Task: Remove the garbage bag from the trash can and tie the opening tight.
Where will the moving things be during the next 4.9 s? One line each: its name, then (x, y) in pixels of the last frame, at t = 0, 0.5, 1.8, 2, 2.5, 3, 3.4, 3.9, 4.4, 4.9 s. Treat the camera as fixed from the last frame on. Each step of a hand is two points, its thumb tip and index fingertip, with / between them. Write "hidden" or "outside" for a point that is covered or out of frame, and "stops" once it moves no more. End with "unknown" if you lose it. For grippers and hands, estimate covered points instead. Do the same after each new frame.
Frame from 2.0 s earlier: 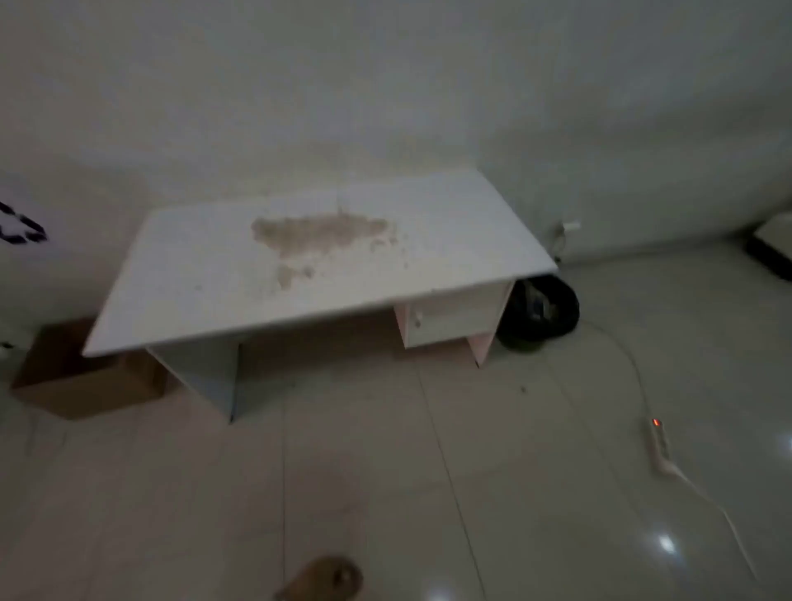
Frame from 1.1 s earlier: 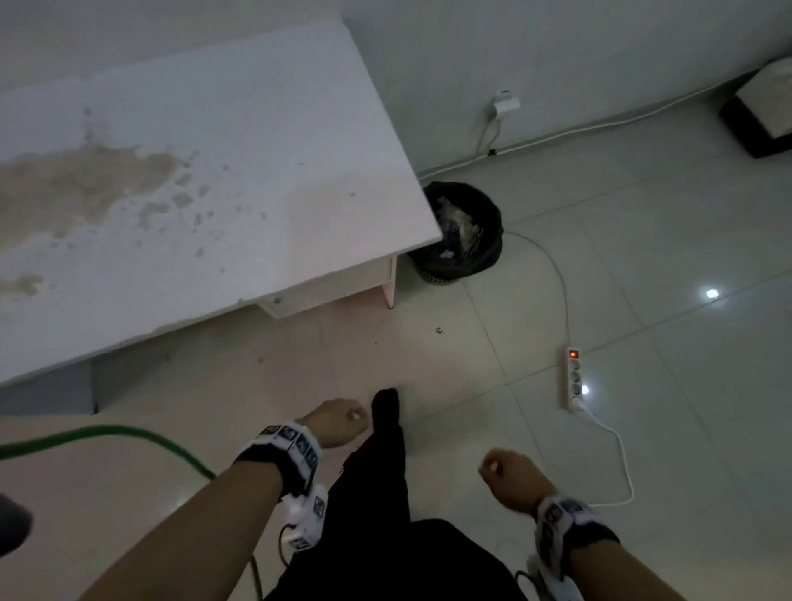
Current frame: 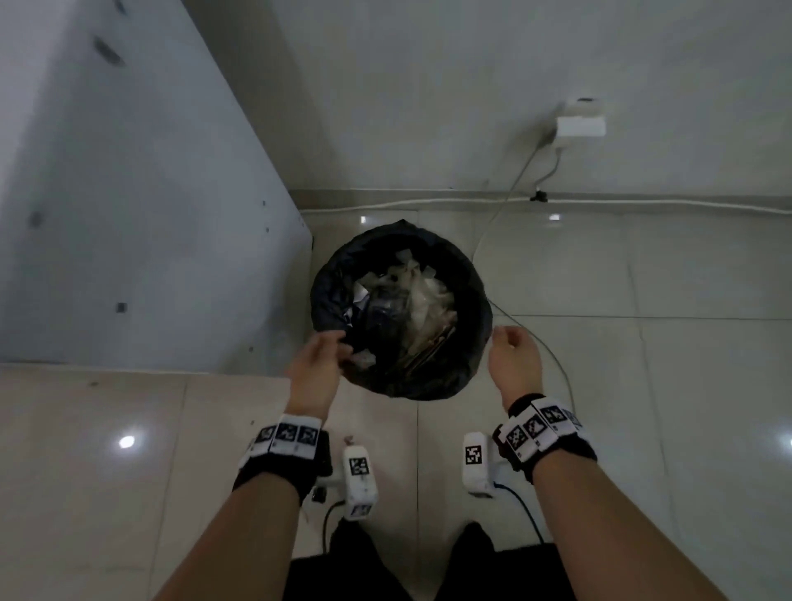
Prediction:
filled black garbage bag with red drawstring: (402, 310) (403, 311) (395, 299) (411, 310) (420, 299) (413, 318) (422, 326) (386, 316) (384, 342) (372, 366)
left hand: (330, 338)/(344, 337) (331, 347)/(345, 353) (372, 323)/(354, 315) (346, 300)/(318, 302) (332, 329)/(335, 317) (300, 267)/(297, 270) (302, 261)/(297, 250) (522, 293)/(514, 280) (300, 300)/(290, 297) (309, 260)/(267, 302)
right hand: (497, 328)/(489, 335) (481, 325)/(469, 336) (466, 332)/(464, 326) (443, 366)/(464, 370) (517, 281)/(516, 283) (540, 242)/(541, 243) (587, 249)/(591, 232) (739, 91)/(756, 122) (415, 306)/(425, 285) (321, 268)/(307, 262)

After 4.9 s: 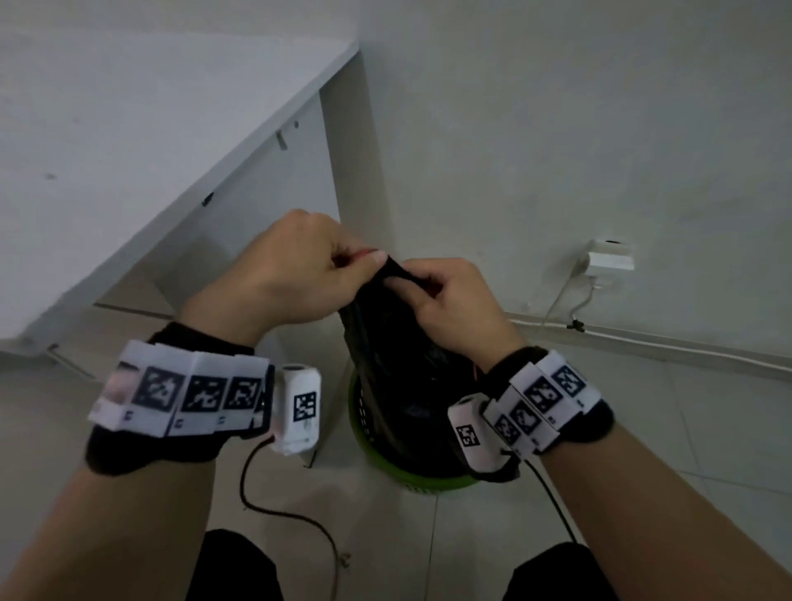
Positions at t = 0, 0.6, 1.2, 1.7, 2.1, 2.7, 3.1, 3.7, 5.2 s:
filled black garbage bag with red drawstring: (411, 378) (415, 374) (443, 382) (445, 386) (453, 378) (462, 396) (456, 385) (451, 376) (455, 390)
left hand: (387, 251)/(343, 286) (332, 135)/(367, 205) (414, 269)/(438, 296) (437, 295)/(443, 307) (473, 233)/(482, 254) (484, 278)/(478, 264) (429, 233)/(459, 256) (424, 347)/(421, 305) (428, 288)/(452, 283)
right hand: (387, 280)/(376, 277) (431, 310)/(420, 293) (509, 277)/(502, 295) (476, 283)/(468, 295) (496, 269)/(481, 288) (505, 332)/(492, 350) (511, 271)/(486, 270) (510, 348)/(506, 292) (487, 297)/(465, 289)

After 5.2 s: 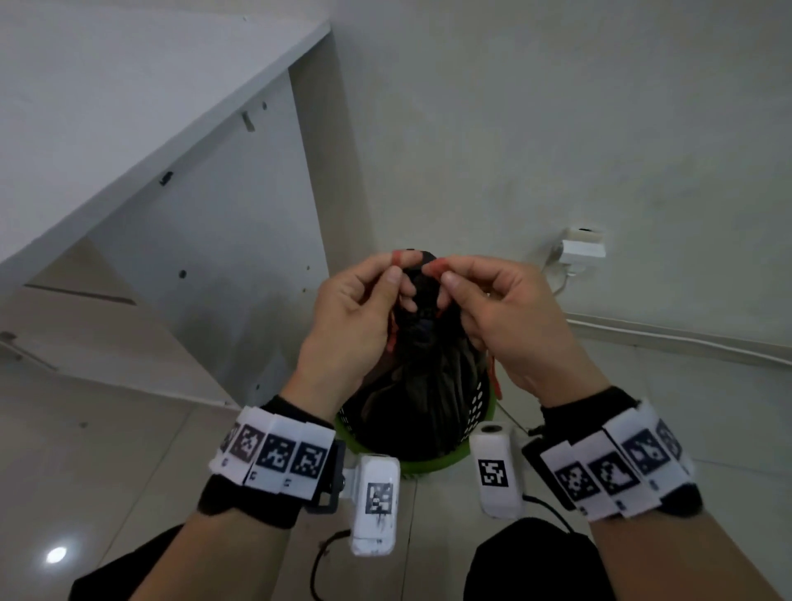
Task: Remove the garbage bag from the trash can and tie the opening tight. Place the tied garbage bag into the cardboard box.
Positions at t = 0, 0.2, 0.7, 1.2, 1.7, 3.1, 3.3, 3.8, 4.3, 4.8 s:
filled black garbage bag with red drawstring: (421, 369) (418, 372) (424, 376) (416, 373) (423, 369) (423, 376) (425, 377) (410, 383) (408, 375) (415, 341)
left hand: (394, 268)/(418, 263) (409, 277)/(418, 258) (423, 300)/(410, 276) (422, 307)/(420, 243) (419, 320)/(429, 288) (387, 322)/(403, 330) (387, 318)/(402, 324) (423, 375)/(431, 308) (367, 345)/(390, 362) (364, 421)/(362, 427)
right hand: (452, 276)/(431, 269) (439, 292)/(418, 276) (444, 288)/(434, 281) (424, 295)/(416, 283) (439, 324)/(425, 315) (464, 328)/(469, 327) (468, 332)/(469, 322) (406, 326)/(399, 337) (371, 379)/(396, 358) (456, 279)/(448, 278)

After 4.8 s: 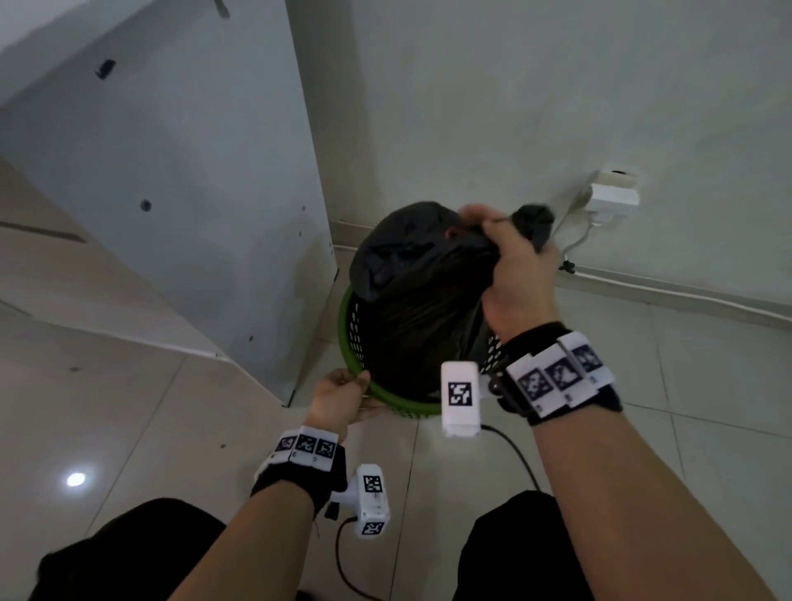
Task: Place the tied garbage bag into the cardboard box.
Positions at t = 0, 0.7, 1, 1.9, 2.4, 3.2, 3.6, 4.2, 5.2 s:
filled black garbage bag with red drawstring: (427, 295) (564, 184) hidden hidden outside outside outside outside outside
left hand: (365, 377)/(363, 383) (106, 577)/outside unknown

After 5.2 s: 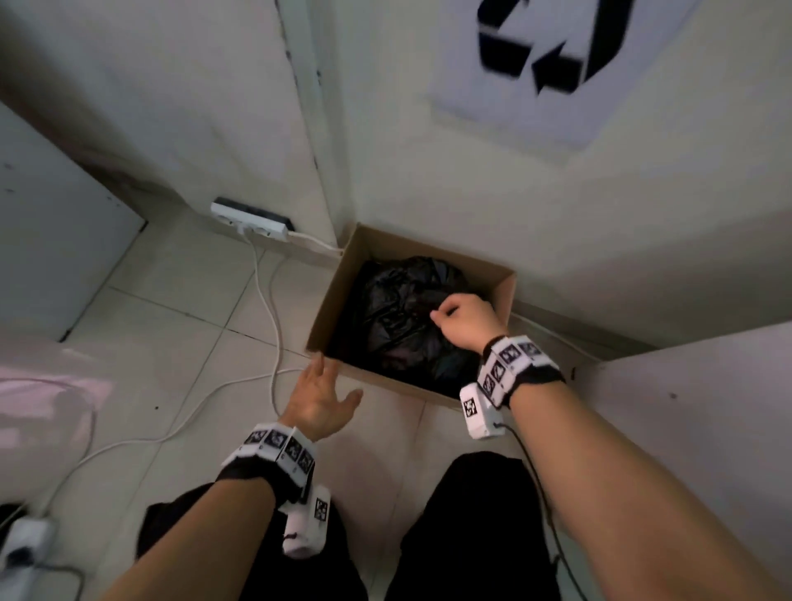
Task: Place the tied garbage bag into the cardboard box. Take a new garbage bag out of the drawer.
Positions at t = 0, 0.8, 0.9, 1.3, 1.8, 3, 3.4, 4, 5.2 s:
left hand: (360, 388)/(335, 359) outside outside outside unknown
right hand: (430, 314)/(437, 320) outside outside unknown

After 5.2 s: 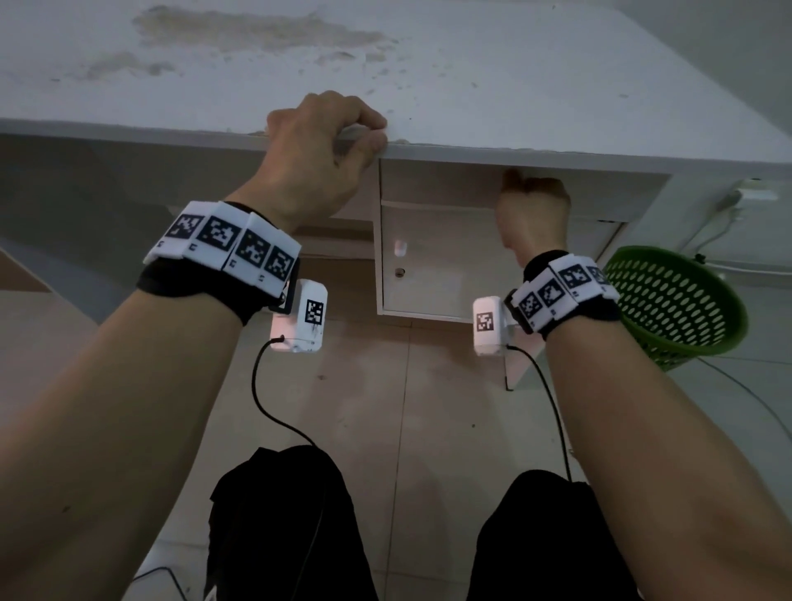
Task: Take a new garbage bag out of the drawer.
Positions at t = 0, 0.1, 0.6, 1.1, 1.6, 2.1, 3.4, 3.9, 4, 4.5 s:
white desk drawer: (514, 190) (514, 190) (514, 190) (514, 190) (514, 190) (516, 190) (548, 283) (524, 211) (517, 191) (509, 186)
folded black garbage bag: hidden hidden hidden hidden hidden hidden (480, 174) (382, 88) stops
left hand: (381, 134)/(375, 120) (389, 149)/(374, 123) (404, 153)/(376, 134) (403, 155)/(377, 133) (400, 155)/(374, 130) (400, 152)/(374, 128) (445, 157)/(449, 167) (349, 94)/(333, 87) (348, 96)/(332, 91) (348, 103)/(325, 90)
right hand: (520, 187)/(510, 199) (519, 179)/(510, 192) (511, 171)/(482, 196) (518, 165)/(506, 193) (516, 181)/(500, 194) (517, 170)/(496, 190) (538, 296)/(521, 333) (519, 208)/(502, 243) (518, 181)/(501, 210) (523, 192)/(494, 230)

